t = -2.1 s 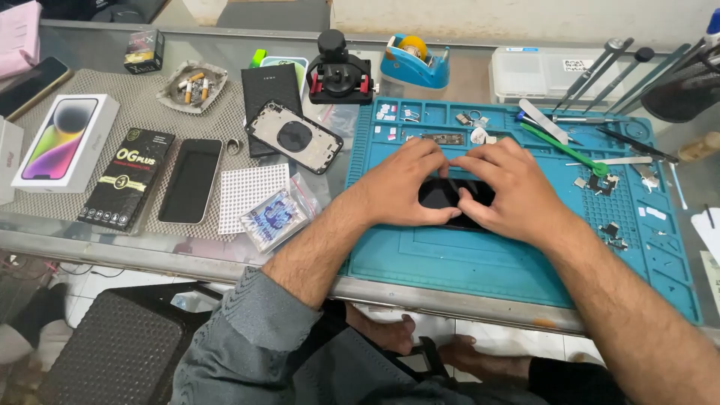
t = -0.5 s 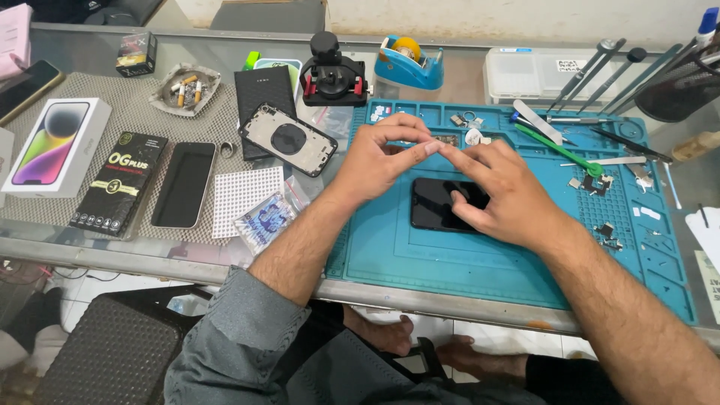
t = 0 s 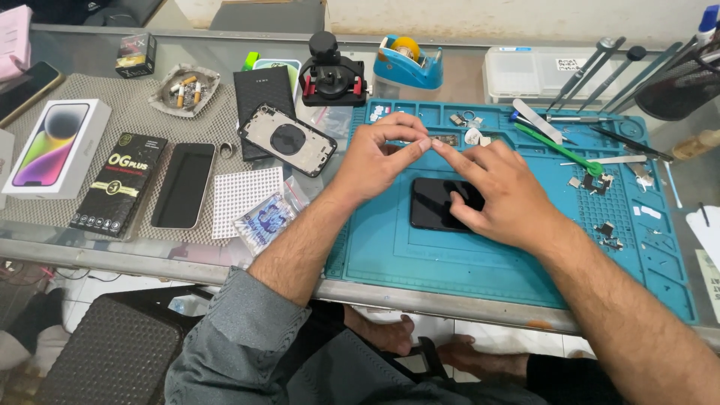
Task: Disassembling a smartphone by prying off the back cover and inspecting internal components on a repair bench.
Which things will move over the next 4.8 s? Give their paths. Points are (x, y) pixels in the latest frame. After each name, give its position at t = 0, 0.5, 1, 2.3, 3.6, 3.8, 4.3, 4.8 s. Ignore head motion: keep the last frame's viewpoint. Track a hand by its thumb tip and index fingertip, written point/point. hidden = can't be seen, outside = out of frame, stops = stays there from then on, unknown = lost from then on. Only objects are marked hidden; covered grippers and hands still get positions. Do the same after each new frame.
left hand: (425, 143)/(431, 140) (421, 146)/(426, 146) (422, 149)/(424, 155) (424, 145)/(429, 140) (420, 148)/(426, 153) (426, 151)/(425, 156) (431, 158)/(420, 163) (423, 140)/(428, 141)
right hand: (454, 195)/(437, 145) (450, 202)/(429, 151) (447, 198)/(430, 152) (451, 196)/(433, 146) (447, 202)/(428, 156) (446, 201)/(429, 159) (444, 197)/(432, 164) (454, 179)/(451, 146)

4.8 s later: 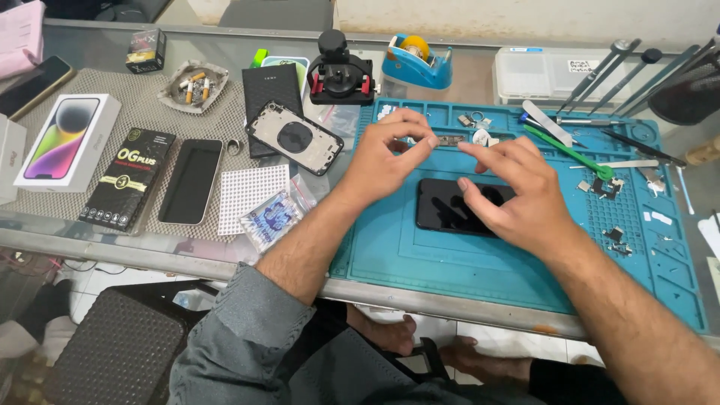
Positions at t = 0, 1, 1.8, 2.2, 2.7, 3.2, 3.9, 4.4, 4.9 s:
left hand: (432, 140)/(436, 141) (439, 141)/(444, 136) (433, 151)/(437, 153) (437, 157)/(430, 160) (436, 158)/(426, 161) (441, 181)/(434, 179) (434, 171)/(435, 168) (434, 172)/(437, 168) (421, 155)/(428, 154)
right hand: (462, 180)/(460, 147) (455, 190)/(446, 145) (449, 202)/(438, 158) (450, 199)/(442, 160) (447, 199)/(442, 166) (451, 196)/(447, 159) (454, 193)/(448, 162) (451, 193)/(446, 163) (496, 156)/(503, 162)

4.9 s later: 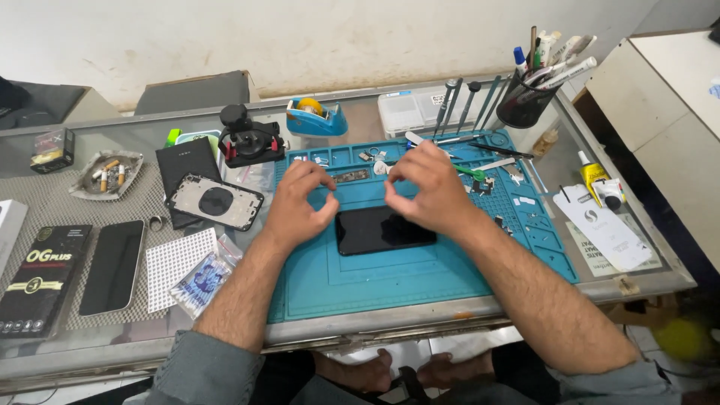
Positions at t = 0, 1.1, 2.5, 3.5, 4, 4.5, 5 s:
left hand: (329, 193)/(334, 191) (329, 195)/(330, 194) (333, 195)/(330, 195) (332, 192)/(338, 191) (293, 168)/(280, 148) (295, 182)/(287, 154) (292, 175)/(287, 155)
right hand: (385, 181)/(391, 184) (569, 208)/(558, 191) (563, 172)/(563, 170) (416, 193)/(424, 192) (262, 271)/(261, 263) (265, 285)/(262, 273) (268, 278)/(270, 263)

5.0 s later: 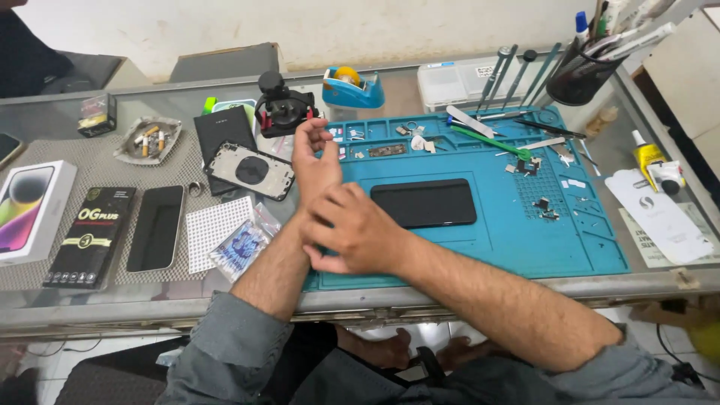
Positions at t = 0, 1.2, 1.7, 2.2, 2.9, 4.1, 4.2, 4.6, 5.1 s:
left hand: (329, 146)/(325, 125) (337, 148)/(332, 125) (343, 148)/(338, 131) (343, 141)/(349, 141) stops
right hand: (306, 246)/(308, 231) (351, 174)/(339, 158) (345, 186)/(338, 167) (375, 161)/(382, 161) (486, 141)/(489, 142) (493, 138)/(498, 138) (493, 137)/(497, 137) (485, 141)/(494, 144) (485, 142)/(491, 146)

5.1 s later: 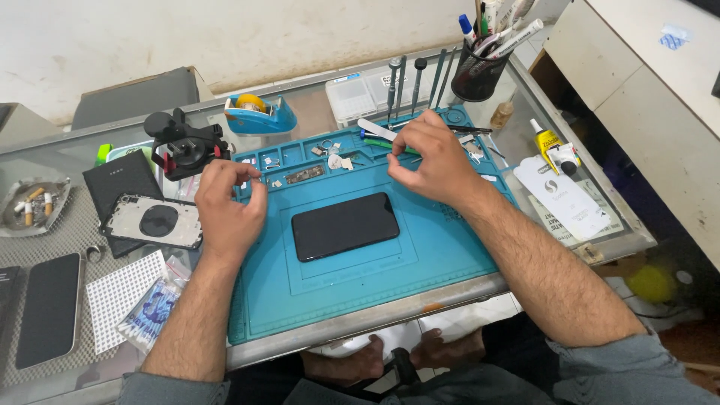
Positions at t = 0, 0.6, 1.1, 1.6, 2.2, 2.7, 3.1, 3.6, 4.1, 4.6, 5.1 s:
black smartphone with loose screen: (345, 226) (345, 226) (345, 226) (345, 226) (347, 225) (350, 222) (352, 218) (344, 213) stops
left hand: (250, 178)/(259, 176) (249, 178)/(259, 175) (250, 179)/(260, 176) (256, 180)/(261, 176) (328, 256)/(323, 204) (329, 256)/(322, 204) (329, 248)/(322, 205) (312, 200)/(322, 201) (310, 200)/(319, 206) (301, 204)/(316, 211) (306, 201)/(314, 215)
right hand: (392, 154)/(397, 157) (399, 158)/(400, 159) (405, 160)/(403, 161) (392, 157)/(394, 159) (384, 170)/(387, 167) (371, 250)/(358, 197) (370, 238)/(356, 196) (360, 189)/(355, 187) (367, 185)/(363, 184) stops

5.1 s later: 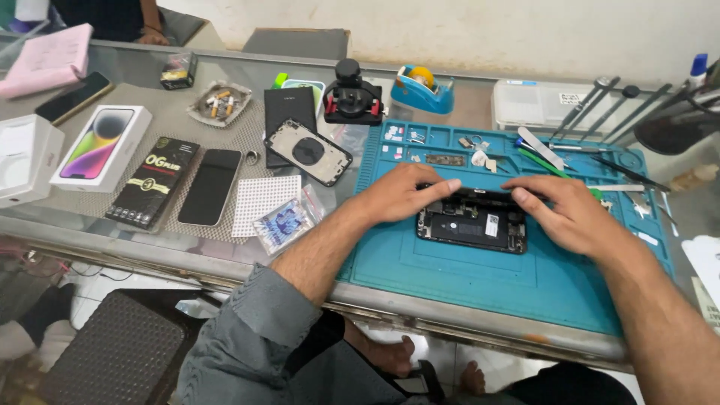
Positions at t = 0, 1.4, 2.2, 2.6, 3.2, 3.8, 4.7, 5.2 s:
right hand: (516, 194)/(501, 188) (456, 241)/(466, 211) (446, 242)/(451, 210) (444, 243)/(447, 211) (446, 244)/(448, 209) (443, 245)/(453, 209) (446, 245)/(453, 212) (443, 244)/(448, 213)

